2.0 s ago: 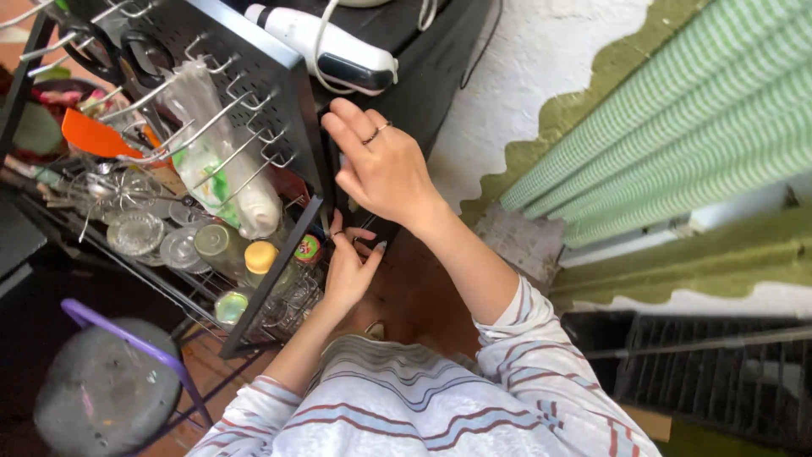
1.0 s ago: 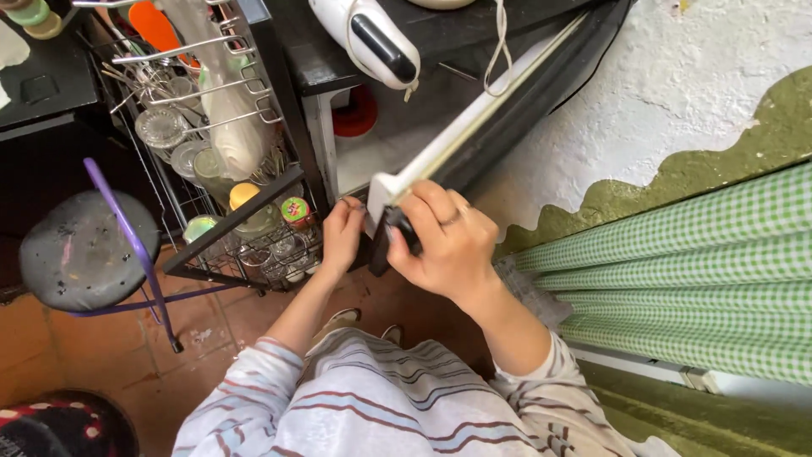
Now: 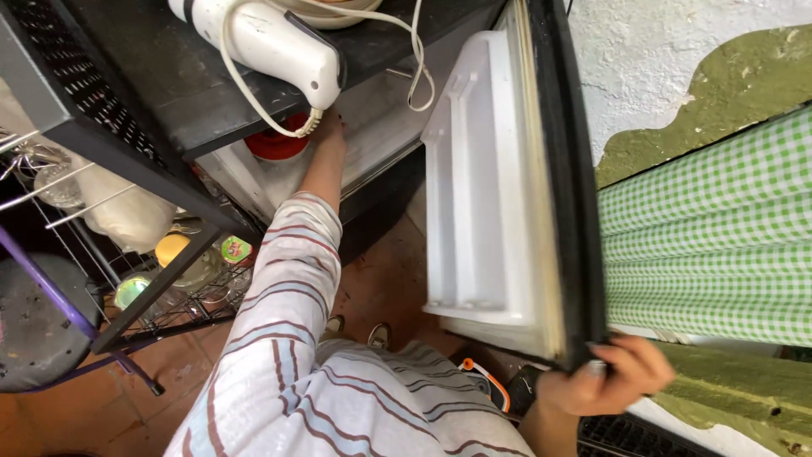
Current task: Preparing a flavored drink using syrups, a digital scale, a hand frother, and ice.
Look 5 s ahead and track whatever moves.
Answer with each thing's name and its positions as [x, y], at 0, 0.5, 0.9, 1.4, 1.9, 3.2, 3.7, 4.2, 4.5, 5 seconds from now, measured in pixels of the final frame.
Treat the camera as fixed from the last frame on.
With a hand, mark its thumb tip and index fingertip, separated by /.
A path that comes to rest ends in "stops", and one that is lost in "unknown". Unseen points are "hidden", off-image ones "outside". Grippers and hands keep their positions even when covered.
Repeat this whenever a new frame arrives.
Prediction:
black freezer door: [514, 190] [542, 193] [547, 190] [570, 188] [561, 182] hidden hidden [303, 197] [303, 197] hidden
clear plastic ice container: [355, 117] [343, 121] [335, 130] [331, 151] [322, 181] [154, 395] [115, 424] outside outside outside
metal ice scoop: [381, 70] [355, 97] [346, 102] [344, 124] [329, 169] [140, 406] [91, 435] outside outside outside
left hand: [336, 107]/[342, 118] [350, 140]/[355, 153] [345, 147]/[338, 158] [340, 173]/[329, 179] [315, 227]/[304, 225] outside outside outside outside outside
right hand: [595, 358]/[601, 349] [671, 338]/[678, 333] [687, 330]/[690, 325] [736, 310]/[738, 308] [728, 316]/[736, 304] unknown

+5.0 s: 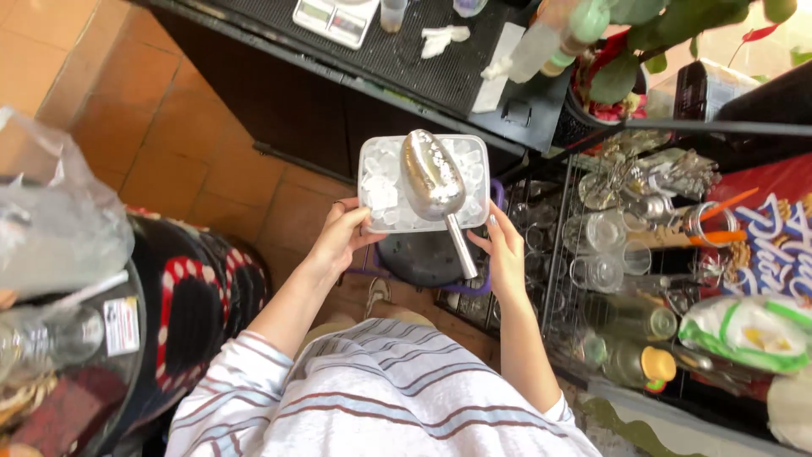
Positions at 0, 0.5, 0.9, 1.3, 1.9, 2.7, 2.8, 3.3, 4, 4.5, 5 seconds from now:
clear plastic ice container: [424, 184] [438, 96] [425, 78] [424, 74] [361, 10] stops
metal ice scoop: [435, 182] [449, 98] [436, 79] [436, 72] [413, 70] [413, 70] [413, 70] [413, 70] [413, 70] [413, 70] [396, 61]
left hand: [368, 213]/[365, 204] [389, 114]/[390, 116] [390, 106]/[387, 109] [385, 97]/[381, 92] [290, 7]/outside [277, 11]/outside [277, 11]/outside [277, 11]/outside [278, 13]/outside [276, 14]/outside outside
right hand: [492, 221]/[484, 202] [482, 135]/[485, 124] [471, 98]/[473, 89] [475, 100]/[479, 92] [345, 54]/[355, 29] outside outside outside [348, 52]/[352, 28] outside [340, 0]/outside

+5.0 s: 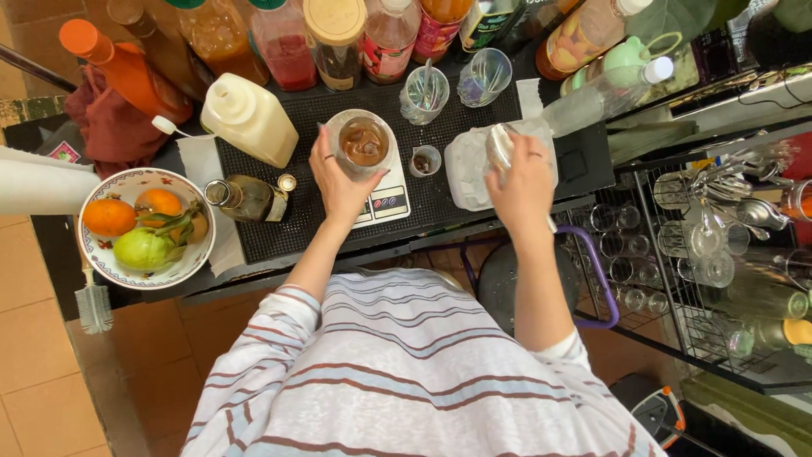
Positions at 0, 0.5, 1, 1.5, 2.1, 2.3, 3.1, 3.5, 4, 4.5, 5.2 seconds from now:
metal ice scoop: [506, 155] [504, 157] [527, 204] [501, 171] [452, 141] [522, 141] [551, 199] [542, 194] [551, 195] [551, 197] [578, 178]
clear cup with brown drink: [363, 143] [497, 207] stops
ice cube: hidden hidden hidden [491, 159] [387, 136] [405, 153] hidden hidden hidden hidden hidden
left hand: [382, 169]/[327, 128] [475, 177]/[473, 152] [486, 167]/[490, 148] [505, 176]/[482, 139] [398, 132]/[389, 129] [410, 158]/[401, 148] [518, 164]/[514, 145] [528, 203]/[524, 169] [501, 201]/[506, 166] [522, 207]/[528, 171] [520, 154]/[520, 145]
right hand: [491, 172]/[508, 136] [542, 195]/[551, 161] [554, 233]/[548, 224] [524, 227]/[529, 196] [472, 191]/[468, 169] [532, 190]/[530, 179] [595, 220]/[585, 198] [581, 212]/[592, 180] [597, 222]/[607, 187] [592, 223]/[601, 192] [613, 213]/[616, 185]

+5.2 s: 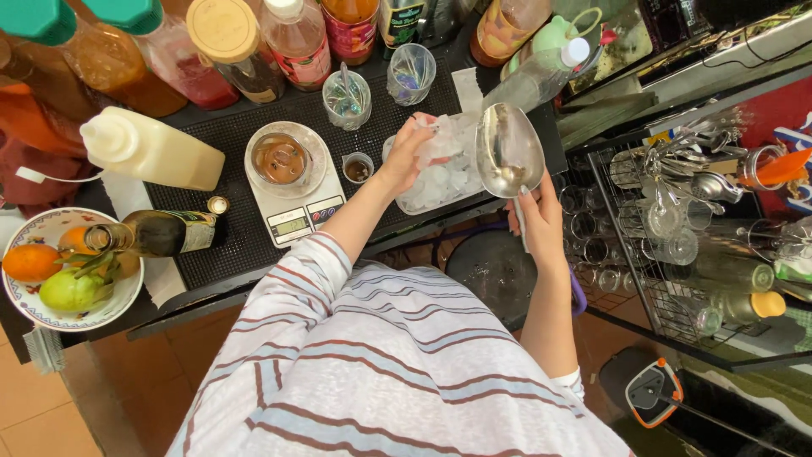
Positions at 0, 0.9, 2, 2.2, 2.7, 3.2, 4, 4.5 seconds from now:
metal ice scoop: [511, 156] [456, 153] [449, 168] [481, 174] [496, 166] [487, 141] [542, 147] [541, 144]
clump of ice cubes: [439, 140] [299, 142] [412, 162] [435, 162] [445, 166] [441, 153] [312, 136] [326, 136]
left hand: [433, 133]/[436, 123] [305, 148]/[280, 113] [404, 130]/[423, 142] [423, 136]/[446, 140] [440, 145]/[453, 140] [432, 138]/[438, 129] [318, 143]/[304, 121] [317, 148]/[312, 133]
right hand: [521, 190]/[525, 160] [471, 189]/[463, 167] [472, 202]/[463, 182] [489, 204]/[479, 190] [500, 198]/[493, 187] [479, 176]/[488, 164] [530, 180]/[535, 169] [529, 178]/[534, 165]

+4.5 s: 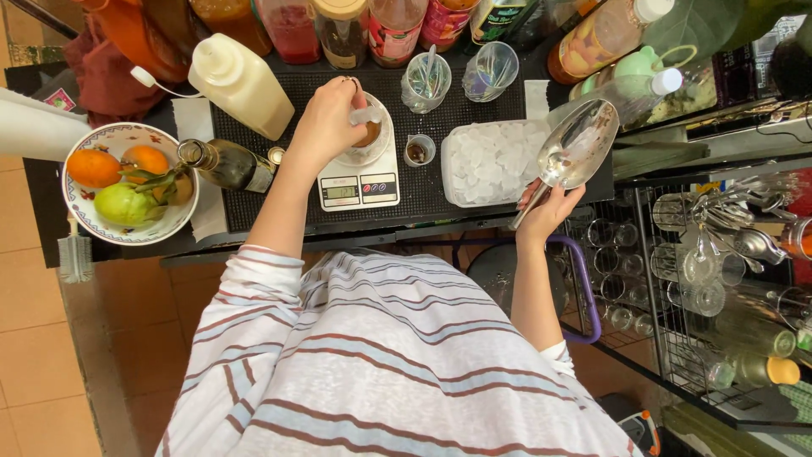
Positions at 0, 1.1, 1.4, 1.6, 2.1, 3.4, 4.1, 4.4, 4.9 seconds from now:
metal ice scoop: [576, 147] [576, 151] [566, 161] [557, 159] [536, 133] [477, 184] [481, 210] [481, 210] hidden
clump of ice cubes: [364, 116] [351, 132] hidden hidden hidden hidden hidden hidden hidden
ice cube: hidden hidden hidden [485, 127] [352, 113] hidden hidden hidden hidden
left hand: [357, 125]/[354, 110] [495, 166]/[504, 142] [496, 157]/[499, 135] [492, 142]/[488, 120] [351, 119]/[343, 101] [435, 233]/[448, 219] [492, 373]/[493, 367] outside outside
right hand: [559, 180]/[565, 168] [567, 184]/[577, 171] [564, 190]/[572, 179] [559, 188]/[564, 178] [536, 169]/[538, 157] [514, 181]/[510, 160] [504, 397]/[519, 395] outside outside

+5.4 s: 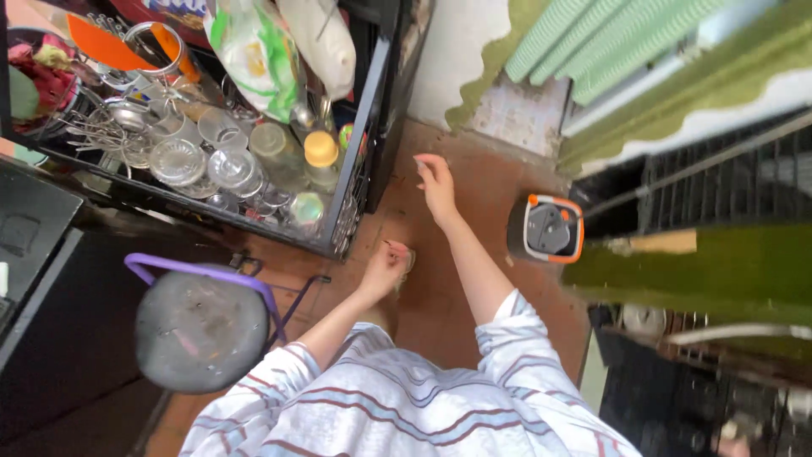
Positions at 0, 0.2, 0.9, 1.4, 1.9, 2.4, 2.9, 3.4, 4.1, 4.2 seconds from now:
black fridge door with shelves: [384, 159] [384, 159] [402, 116] [439, 92] [475, 88] [476, 104] [480, 100] [480, 100] [483, 100] [473, 117]
small red and white carton: hidden hidden hidden hidden [426, 137] [426, 137] [427, 142] [421, 143] [443, 197] [462, 213]
left hand: [403, 260]/[402, 249] [392, 211]/[389, 203] [373, 176]/[360, 182] [438, 183]/[445, 186] [466, 203]/[465, 207] [423, 187]/[411, 180] [428, 170]/[417, 158] [427, 173]/[416, 166] [436, 245]/[420, 242] [453, 263]/[434, 261]
right hand: [421, 166]/[417, 160] [393, 139]/[395, 133] [377, 147]/[383, 152] [468, 142]/[475, 146] [532, 111]/[547, 108] [540, 121]/[550, 120] [447, 179]/[446, 172] [425, 161]/[429, 161] [577, 112]/[566, 109] [572, 126]/[561, 127]

